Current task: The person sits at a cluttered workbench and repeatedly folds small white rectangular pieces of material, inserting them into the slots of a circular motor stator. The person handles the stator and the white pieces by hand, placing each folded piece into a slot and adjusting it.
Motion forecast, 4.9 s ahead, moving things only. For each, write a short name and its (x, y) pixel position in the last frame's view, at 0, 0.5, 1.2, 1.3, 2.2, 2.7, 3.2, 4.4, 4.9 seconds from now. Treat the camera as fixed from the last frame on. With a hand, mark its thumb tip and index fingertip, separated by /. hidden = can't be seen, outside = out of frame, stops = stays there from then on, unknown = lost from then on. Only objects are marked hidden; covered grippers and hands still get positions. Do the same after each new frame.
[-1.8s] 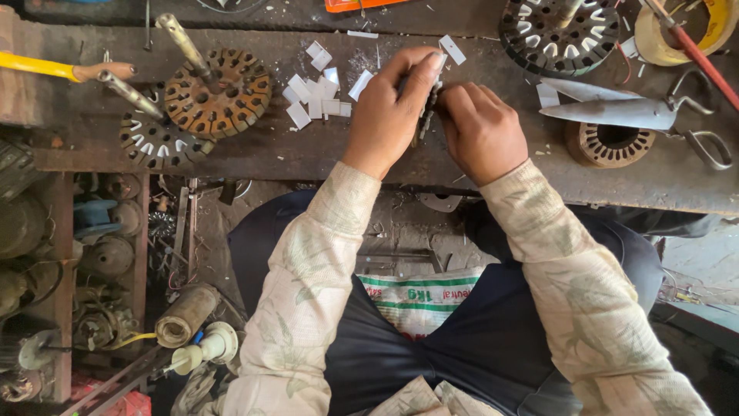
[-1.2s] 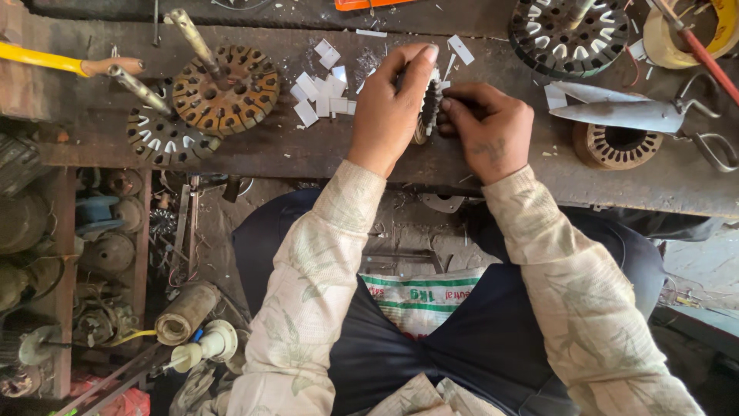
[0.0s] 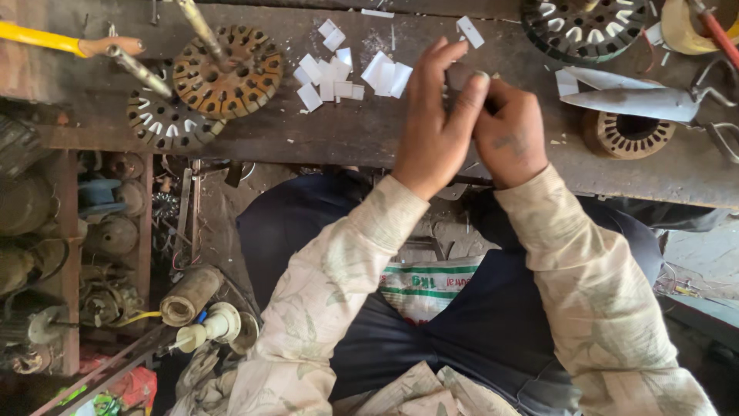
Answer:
ring-shaped motor stator with white slot liners: (464, 88) (449, 108) (445, 105) (444, 105) (434, 109) (434, 109) hidden hidden hidden
small white rectangular insulation piece: hidden hidden hidden hidden hidden (463, 84) (483, 85) (531, 98) (540, 61)
left hand: (477, 80)/(460, 43) (430, 99)/(460, 55) (430, 90)/(444, 42) (427, 91)/(440, 43) (384, 70)/(381, 59) (452, 82)/(448, 67) (479, 76)/(485, 63) (517, 94)/(509, 99) (517, 67)/(517, 58)
right hand: (467, 94)/(462, 86) (463, 86)/(459, 76) (465, 85)/(469, 77) (466, 87)/(466, 76) (473, 96)/(482, 75) (463, 91)/(479, 63) (499, 81)/(510, 79) (524, 102)/(538, 95) (549, 68)/(563, 56)

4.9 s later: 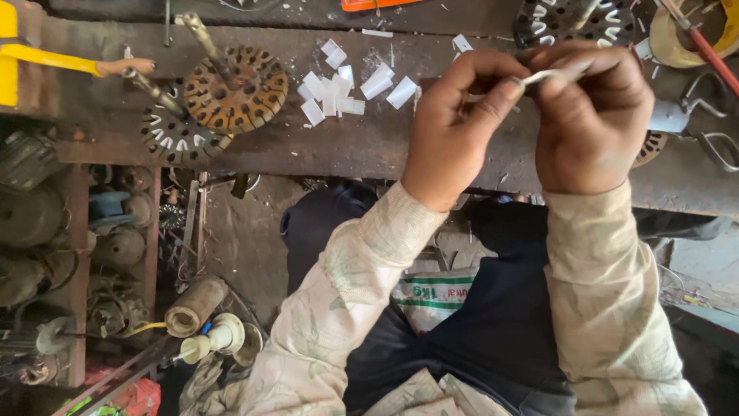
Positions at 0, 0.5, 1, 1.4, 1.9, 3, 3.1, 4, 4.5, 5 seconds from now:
small white rectangular insulation piece: (533, 79) (541, 76) (510, 93) (526, 83) (509, 92) (529, 83) (529, 85) (524, 94) (526, 106) (525, 119)
left hand: (511, 84)/(512, 75) (526, 85)/(520, 80) (505, 77)/(503, 69) (523, 79)/(520, 71) (511, 75)/(503, 78) (518, 86)/(512, 86) (518, 85)/(512, 86) (521, 89)/(511, 90) (522, 104)/(511, 102) (530, 94)/(524, 68)
right hand: (542, 86)/(556, 74) (529, 78)/(557, 71) (524, 81)/(539, 73) (544, 72)/(549, 71) (522, 81)/(530, 83) (530, 89)/(546, 81) (529, 89)/(546, 82) (521, 97)/(540, 92) (523, 114)/(543, 107) (531, 108)/(550, 96)

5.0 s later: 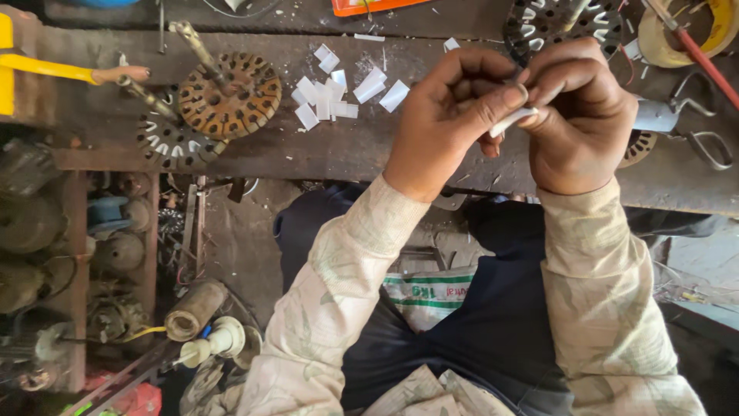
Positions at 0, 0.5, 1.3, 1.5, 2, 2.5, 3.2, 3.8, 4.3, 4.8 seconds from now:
small white rectangular insulation piece: (512, 120) (516, 81) (522, 93) (520, 97) (491, 63) (500, 83) (473, 70) (500, 71) (511, 85) (477, 75)
left hand: (515, 96)/(509, 70) (516, 96)/(511, 65) (518, 106)/(511, 96) (514, 97)/(508, 94) (481, 72)/(475, 70) (488, 79)/(497, 69) (505, 78)/(489, 18) (504, 83)/(502, 46) (500, 88)/(496, 80) (468, 73)/(469, 70)
right hand: (516, 109)/(535, 97) (522, 80)/(530, 75) (520, 96)/(531, 84) (520, 95)/(537, 94) (546, 64)/(559, 57) (498, 88)/(517, 83) (492, 77)/(495, 48) (506, 65)/(519, 46) (512, 82)/(519, 64) (539, 65)/(553, 60)

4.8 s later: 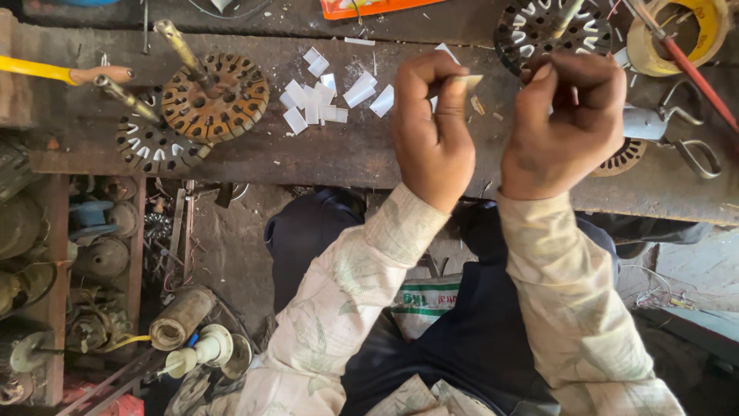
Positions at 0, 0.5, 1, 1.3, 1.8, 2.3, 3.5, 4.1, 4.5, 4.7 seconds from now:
ring-shaped motor stator with white slot liners: hidden hidden hidden hidden (383, 155) (399, 151) (398, 154) (403, 153) (418, 162) (448, 172)
small white rectangular insulation piece: (469, 82) (481, 81) (468, 94) (469, 96) (430, 135) (413, 157) (413, 166) hidden hidden hidden
left hand: (460, 81)/(461, 78) (473, 80)/(467, 72) (453, 84)/(452, 78) (457, 91)/(452, 79) (404, 151)/(403, 140) (410, 165)/(416, 152) (397, 155)/(405, 143) (426, 164)/(425, 133) (420, 213)/(434, 130) (434, 224)/(465, 140)
right hand: (528, 73)/(541, 68) (501, 78)/(514, 42) (471, 109)/(480, 81) (478, 111)/(483, 94) (439, 144)/(444, 132) (416, 156)/(416, 141) (414, 168)/(409, 154) (417, 161)/(411, 144) (438, 156)/(433, 161) (439, 160)/(436, 143)

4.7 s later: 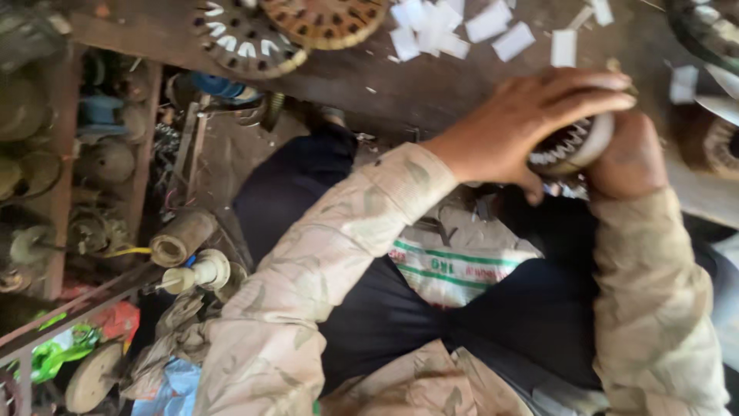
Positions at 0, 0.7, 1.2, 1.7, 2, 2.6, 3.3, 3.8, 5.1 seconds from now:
ring-shaped motor stator with white slot liners: (570, 139) (545, 117) (525, 110) (520, 100) (520, 102) (522, 95) hidden hidden (581, 69)
small white rectangular insulation piece: (563, 47) (563, 47) (563, 47) (563, 47) (571, 55) (588, 70) (615, 114) (632, 105) outside
left hand: (533, 196)/(620, 99) (502, 112)/(573, 76) (505, 92)/(536, 54) (509, 87)/(541, 48) (511, 81)/(541, 45) (507, 71)/(547, 23) (593, 110)/(594, 90) (611, 95)/(603, 90) outside
right hand: (558, 123)/(557, 103) (538, 112)/(544, 115) (546, 102)/(550, 90) (560, 93)/(561, 78) (557, 92)/(564, 73) (592, 80)/(601, 53) (626, 106)/(650, 106) (642, 99)/(662, 89) outside

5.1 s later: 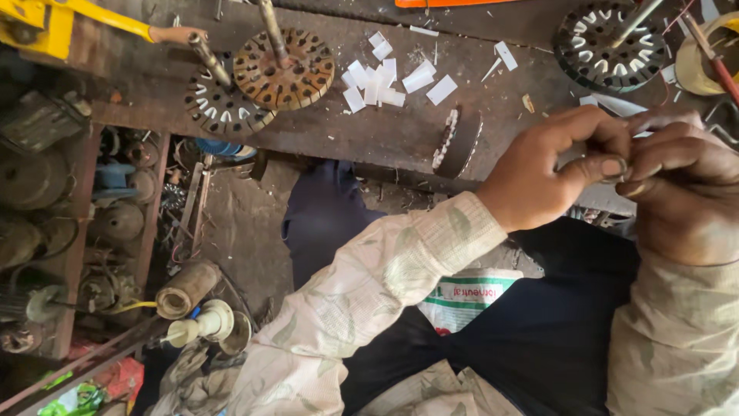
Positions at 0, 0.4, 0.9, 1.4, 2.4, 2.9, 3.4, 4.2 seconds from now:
small white rectangular insulation piece: (621, 176) (650, 197) (644, 182) (650, 178) (614, 149) (646, 143) (588, 157) (570, 159)
left hand: (615, 167)/(612, 161) (659, 172)/(662, 136) (616, 184)/(626, 150) (601, 179)/(596, 173) (582, 148)/(581, 146) (596, 167)/(590, 162) (553, 161)/(553, 157) (545, 162)/(544, 155)
right hand: (613, 177)/(636, 180) (671, 173)/(685, 173) (634, 169)/(647, 169) (617, 167)/(640, 140) (616, 176)/(622, 170) (615, 168)/(632, 161) (575, 166)/(591, 153) (562, 166)/(572, 164)

